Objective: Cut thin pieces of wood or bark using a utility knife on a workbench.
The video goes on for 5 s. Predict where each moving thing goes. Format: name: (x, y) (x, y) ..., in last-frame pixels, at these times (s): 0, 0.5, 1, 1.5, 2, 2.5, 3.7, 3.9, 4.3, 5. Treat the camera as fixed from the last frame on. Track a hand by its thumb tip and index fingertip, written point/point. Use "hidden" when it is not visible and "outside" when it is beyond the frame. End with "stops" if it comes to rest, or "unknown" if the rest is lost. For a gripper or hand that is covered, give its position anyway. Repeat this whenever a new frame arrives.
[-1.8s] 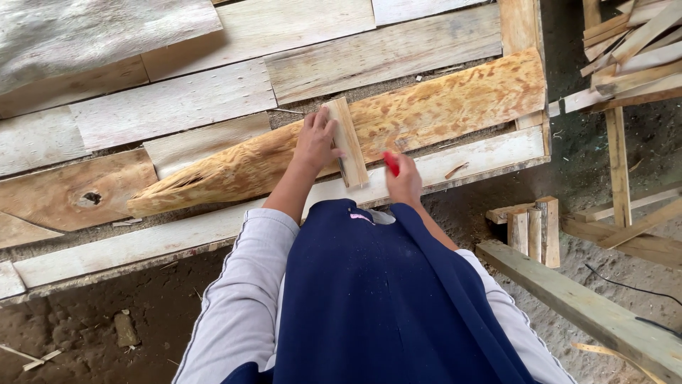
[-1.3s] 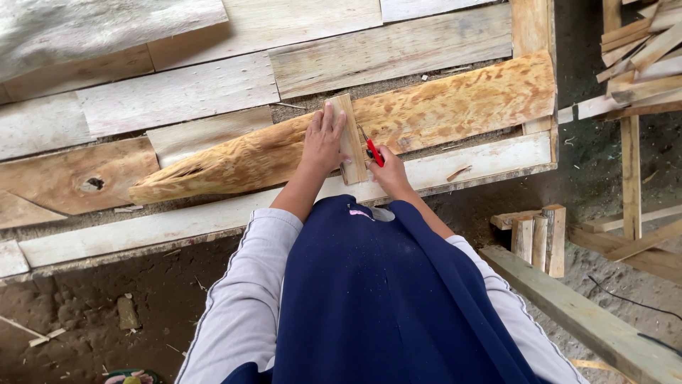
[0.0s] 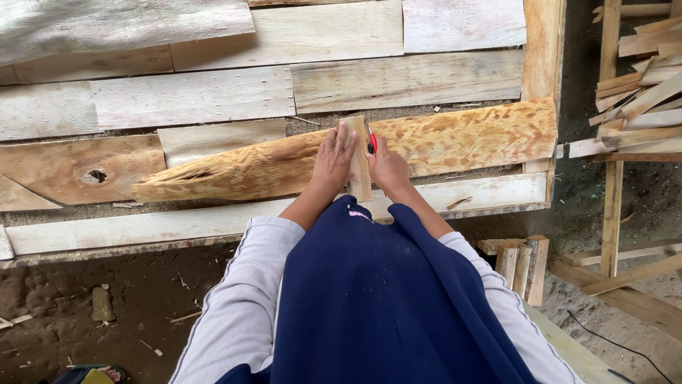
red utility knife: (373, 144) (377, 152) (376, 131) (390, 137) (374, 147) (369, 149) (381, 179) (375, 151) (368, 143) (373, 183)
left hand: (356, 180)/(355, 135) (356, 180)/(355, 135) (357, 182)/(357, 137) (357, 182)/(355, 137) (354, 177)/(353, 137) (357, 166)/(357, 138) (356, 185)/(354, 135) (357, 184)/(355, 135) (351, 169)/(357, 134) (351, 179)/(355, 135)
right hand: (366, 156)/(377, 147) (370, 160)/(375, 148) (366, 142)/(367, 123) (373, 144)/(385, 131) (364, 154)/(377, 149) (361, 157)/(373, 154) (369, 181)/(383, 181) (365, 157)/(378, 154) (357, 141)/(372, 145) (367, 194)/(378, 190)

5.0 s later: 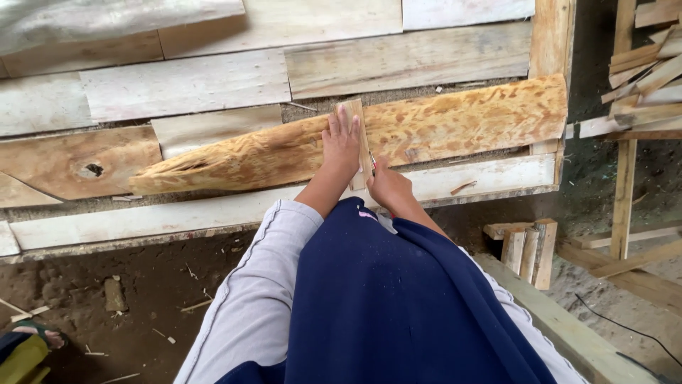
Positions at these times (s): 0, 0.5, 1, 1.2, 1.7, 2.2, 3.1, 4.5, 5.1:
red utility knife: (374, 167) (377, 181) (379, 156) (372, 128) (368, 125) (373, 168) (374, 175) (439, 173) (448, 169)
left hand: (352, 165)/(355, 118) (359, 172)/(355, 117) (354, 164)/(355, 118) (351, 162)/(356, 118) (348, 150)/(357, 116) (357, 170)/(367, 114) (357, 170)/(373, 118) (364, 171)/(358, 125) (363, 170)/(359, 125)
right hand: (368, 179)/(379, 175) (370, 193)/(381, 191) (370, 161)/(382, 161) (364, 134)/(375, 133) (359, 133)/(373, 130) (368, 176)/(377, 173) (367, 181)/(379, 177) (438, 160)/(457, 163) (459, 150)/(460, 157)

